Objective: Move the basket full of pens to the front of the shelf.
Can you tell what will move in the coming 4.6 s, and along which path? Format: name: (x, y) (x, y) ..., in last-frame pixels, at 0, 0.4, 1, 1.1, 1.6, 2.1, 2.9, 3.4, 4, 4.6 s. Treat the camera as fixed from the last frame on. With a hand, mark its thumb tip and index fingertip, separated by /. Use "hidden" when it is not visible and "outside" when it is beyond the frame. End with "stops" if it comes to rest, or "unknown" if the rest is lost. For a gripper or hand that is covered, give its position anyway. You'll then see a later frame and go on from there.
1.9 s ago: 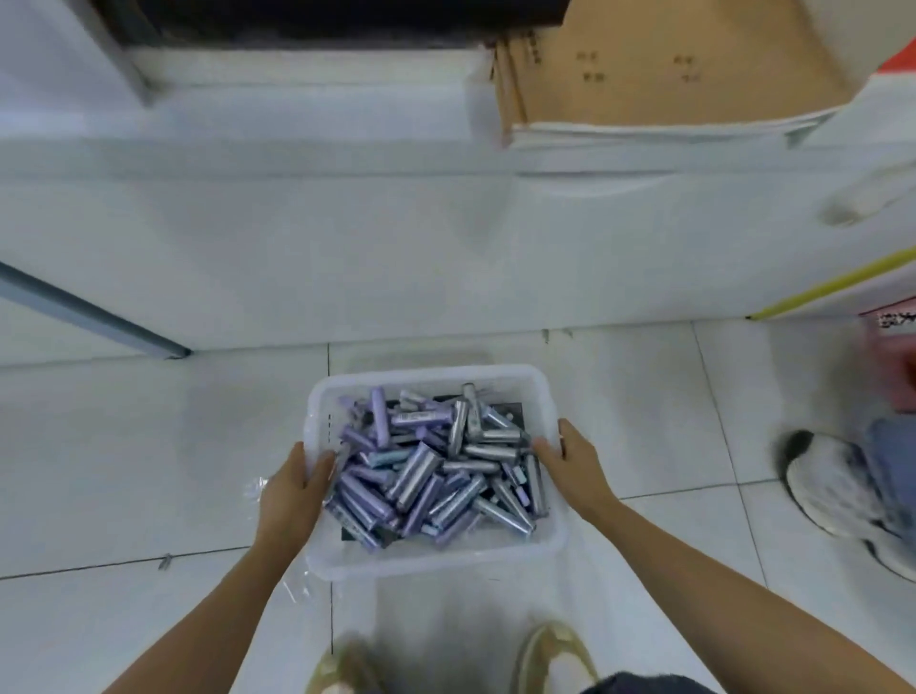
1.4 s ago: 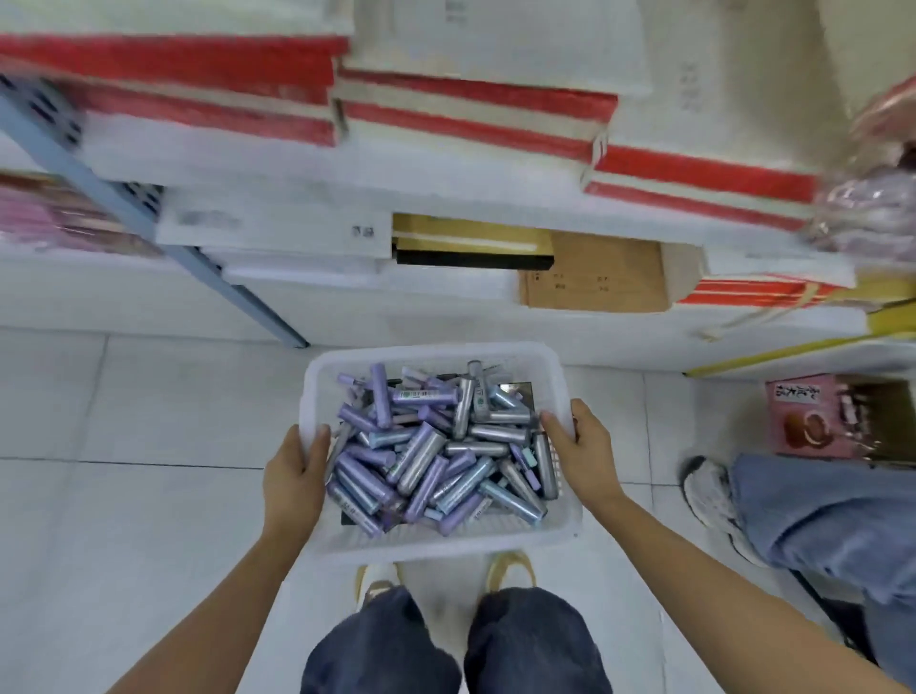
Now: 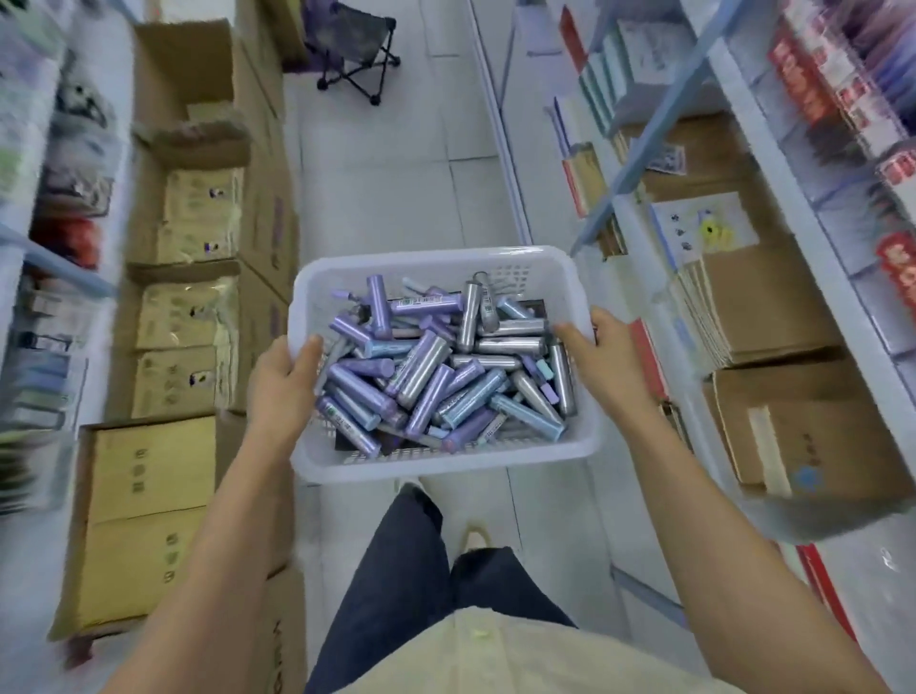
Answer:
white plastic basket of pens: (445, 363) (380, 152) outside outside outside outside outside outside outside outside
left hand: (314, 336)/(325, 358) (265, 114)/(278, 143) outside outside outside outside outside outside outside outside
right hand: (559, 321)/(559, 321) (480, 113)/(483, 125) outside outside outside outside outside outside outside outside

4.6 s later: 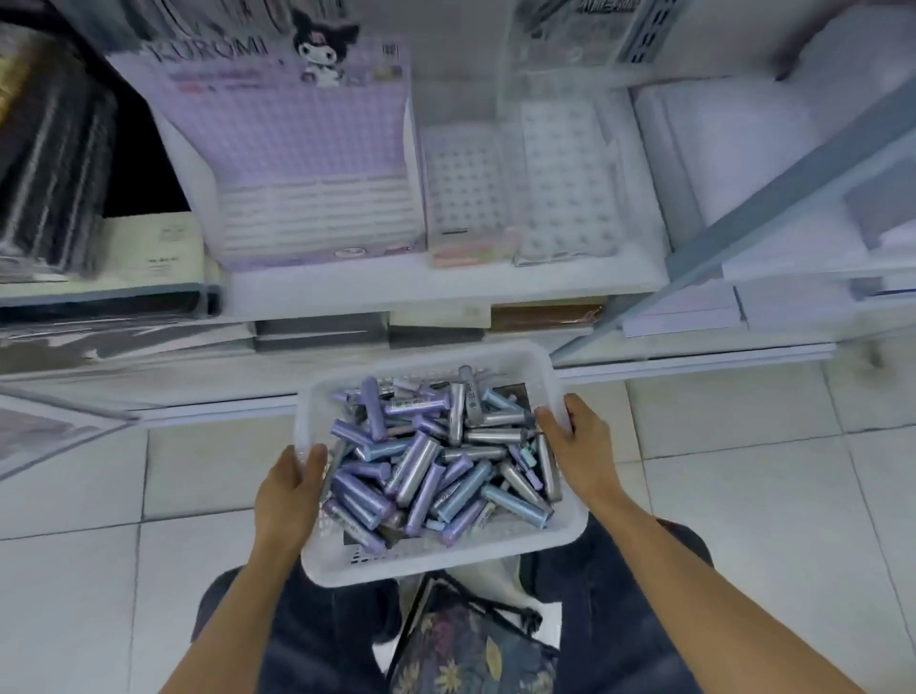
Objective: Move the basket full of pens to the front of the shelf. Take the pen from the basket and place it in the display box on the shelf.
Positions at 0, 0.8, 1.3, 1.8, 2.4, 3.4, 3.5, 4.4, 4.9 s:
white plastic basket of pens: (439, 462) (443, 439) (442, 441) (442, 441) (442, 441) (442, 441) (442, 441) (442, 441) hidden
silver tube pen: hidden hidden hidden hidden hidden (458, 407) (458, 410) (468, 366) (580, 224)
silver tube pen: hidden hidden hidden hidden hidden hidden hidden (440, 372) (483, 306)
silver tube pen: hidden hidden hidden hidden hidden hidden hidden (424, 378) (461, 304)
silver tube pen: hidden hidden hidden hidden hidden hidden hidden (405, 379) (434, 299)
left hand: (319, 446)/(320, 471) (378, 430)/(377, 446) (410, 428)/(402, 417) (442, 431)/(429, 423) (446, 409)/(441, 426) (428, 415)/(432, 423) (428, 415)/(432, 422) (441, 362)/(431, 361) (498, 297)/(491, 277)
right hand: (541, 408)/(557, 431) (498, 415)/(506, 427) (476, 406)/(485, 394) (460, 425)/(462, 415) (449, 412)/(443, 416) (456, 417)/(465, 405) (455, 416)/(464, 411) (481, 368)/(475, 346) (601, 226)/(600, 197)

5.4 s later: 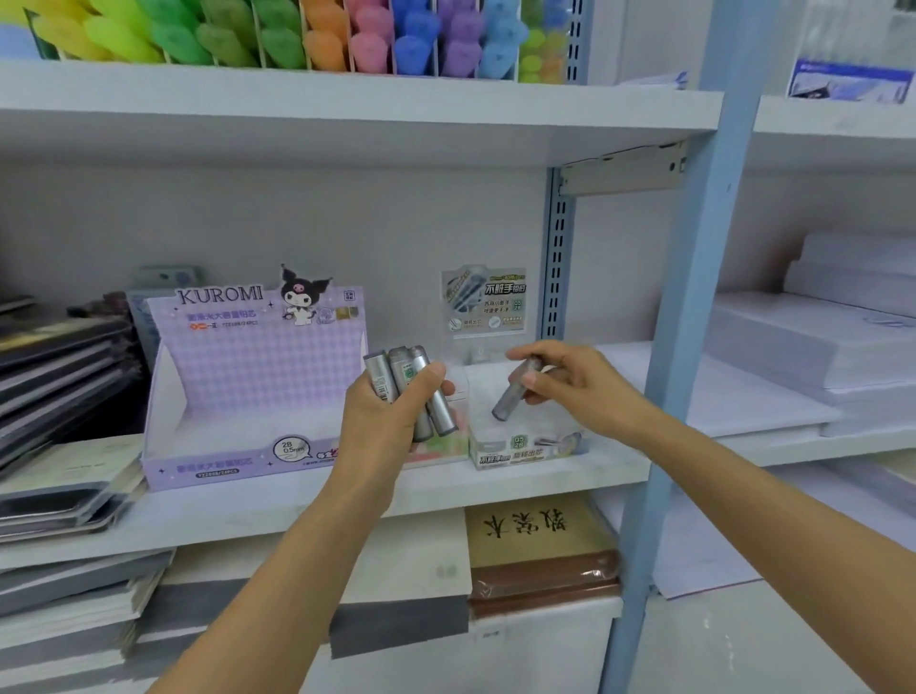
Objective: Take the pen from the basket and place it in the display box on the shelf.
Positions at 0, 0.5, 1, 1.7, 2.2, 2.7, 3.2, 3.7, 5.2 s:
silver tube pen: (517, 388) (470, 341) (463, 355) hidden hidden hidden hidden hidden hidden
silver tube pen: (432, 391) (420, 380) (418, 372) (441, 380) (450, 357) (450, 348) (473, 350) (467, 362) hidden
silver tube pen: (409, 391) (398, 379) (396, 372) (419, 375) (415, 382) (414, 379) (411, 392) (406, 384) (451, 355)
silver tube pen: (382, 379) (373, 364) (372, 357) (398, 360) (390, 368) (389, 361) (391, 357) (388, 358) (398, 369)
left hand: (438, 359)/(431, 366) (425, 347)/(418, 352) (426, 343)/(416, 349) (461, 355)/(450, 357) (452, 355)/(447, 364) (452, 354)/(439, 357) (416, 329)/(425, 361) (424, 344)/(421, 364) (448, 356)/(447, 375)
right hand: (525, 375)/(510, 354) (475, 342)/(474, 326) (460, 351)/(460, 324) (440, 341)/(434, 344) (463, 328)/(449, 318) (467, 321)/(470, 310) (473, 337)/(477, 317) (461, 349)/(456, 335) (463, 333)/(451, 322)

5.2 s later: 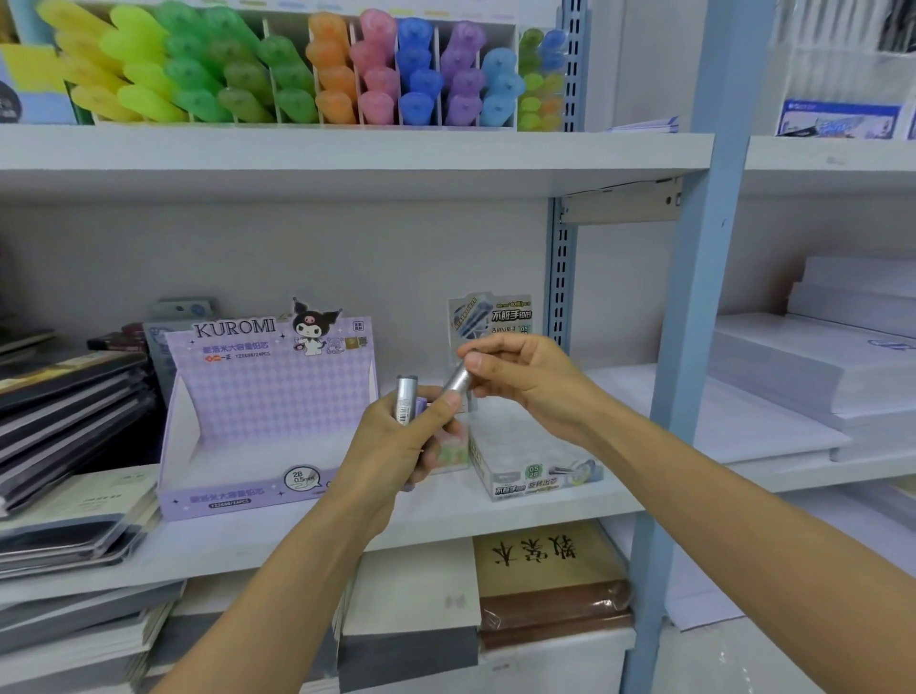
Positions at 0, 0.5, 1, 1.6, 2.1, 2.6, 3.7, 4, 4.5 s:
silver tube pen: (457, 385) (484, 386) (476, 397) hidden hidden hidden hidden hidden hidden
silver tube pen: (405, 401) (395, 405) (403, 410) (441, 417) (447, 382) (470, 387) (482, 400) (477, 407) (477, 407)
purple tube pen: (421, 411) (418, 421) (421, 417) (405, 403) (391, 390) (421, 402) (431, 414) (437, 414) (460, 389)
left hand: (453, 387)/(453, 405) (431, 394)/(447, 388) (439, 406)/(441, 414) (469, 431)/(466, 444) (443, 380)/(439, 380) (475, 404)/(466, 404) (443, 412)/(450, 405) (446, 417)/(448, 408) (455, 405)/(452, 388)
right hand: (468, 363)/(456, 353) (487, 369)/(484, 353) (468, 391)/(474, 381) (450, 391)/(439, 386) (468, 407)/(458, 408) (472, 364)/(469, 361) (479, 387)/(482, 370) (481, 385)/(477, 380) (488, 401)/(490, 380)

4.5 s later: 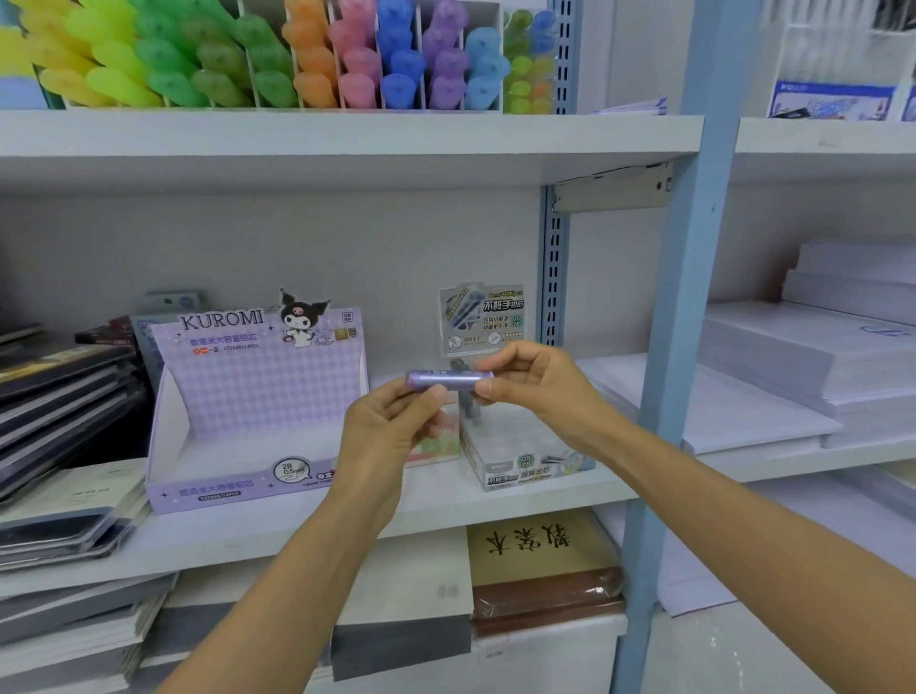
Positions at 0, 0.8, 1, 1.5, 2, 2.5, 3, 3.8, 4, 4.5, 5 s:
purple tube pen: (449, 379) (512, 353) (500, 354) (480, 373) stops
left hand: (444, 395)/(441, 379) (511, 460)/(509, 414) (496, 466)/(503, 435) (492, 470)/(500, 443) (490, 473)/(494, 433) outside outside outside outside outside outside
right hand: (477, 391)/(480, 370) (523, 332)/(520, 322) (509, 341)/(508, 328) (482, 359)/(477, 346) (486, 365)/(477, 350) outside outside outside outside outside outside

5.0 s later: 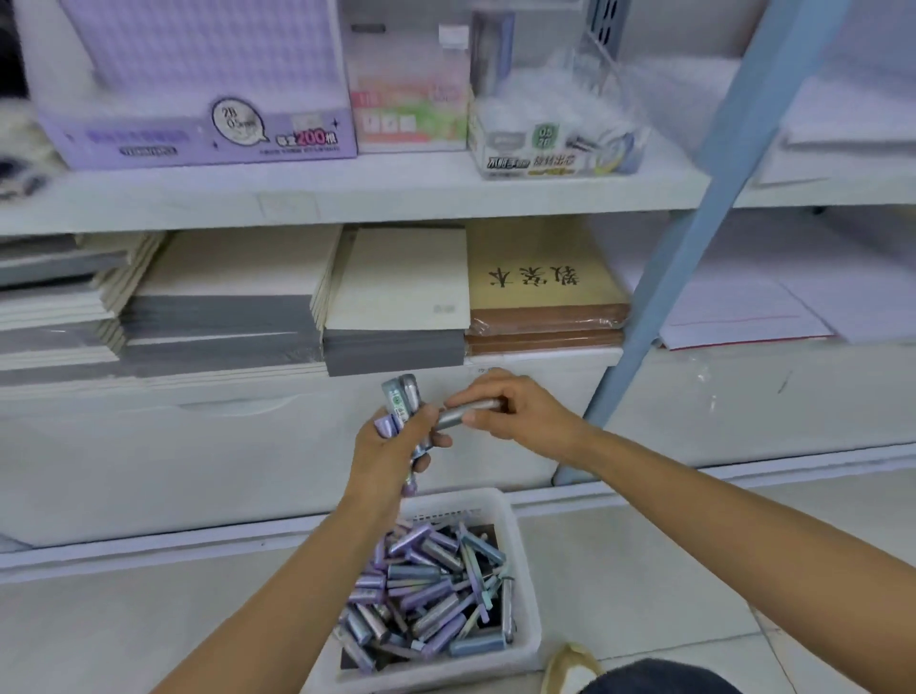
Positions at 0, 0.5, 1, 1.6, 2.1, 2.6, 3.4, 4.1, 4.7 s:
silver tube pen: (469, 412) (526, 177) (508, 28) (498, 50) (492, 62) hidden hidden hidden hidden
silver tube pen: (412, 399) (443, 206) (420, 33) (415, 43) (427, 47) (456, 74) (506, 64) (504, 44) (502, 24)
light blue tube pen: (396, 405) (414, 208) (386, 21) (376, 31) (386, 35) (425, 43) (421, 53) (474, 37) (583, 63)
bunch of purple and blue tube pens: (391, 436) (394, 248) (358, 60) (347, 59) (356, 63) (391, 72) (387, 92) (416, 69) (459, 84)
left hand: (430, 404)/(432, 415) (467, 199)/(472, 210) (444, 7)/(436, 24) (432, 26)/(416, 37) (442, 12)/(429, 42) (488, 24)/(467, 46) (453, 13)/(437, 84) (487, 22)/(489, 57) (498, 78)/(516, 84)
right hand: (464, 415)/(450, 401) (568, 139)/(548, 110) outside (504, 16)/outside (481, 18)/(499, 6) outside (522, 12)/outside outside (588, 5)/outside

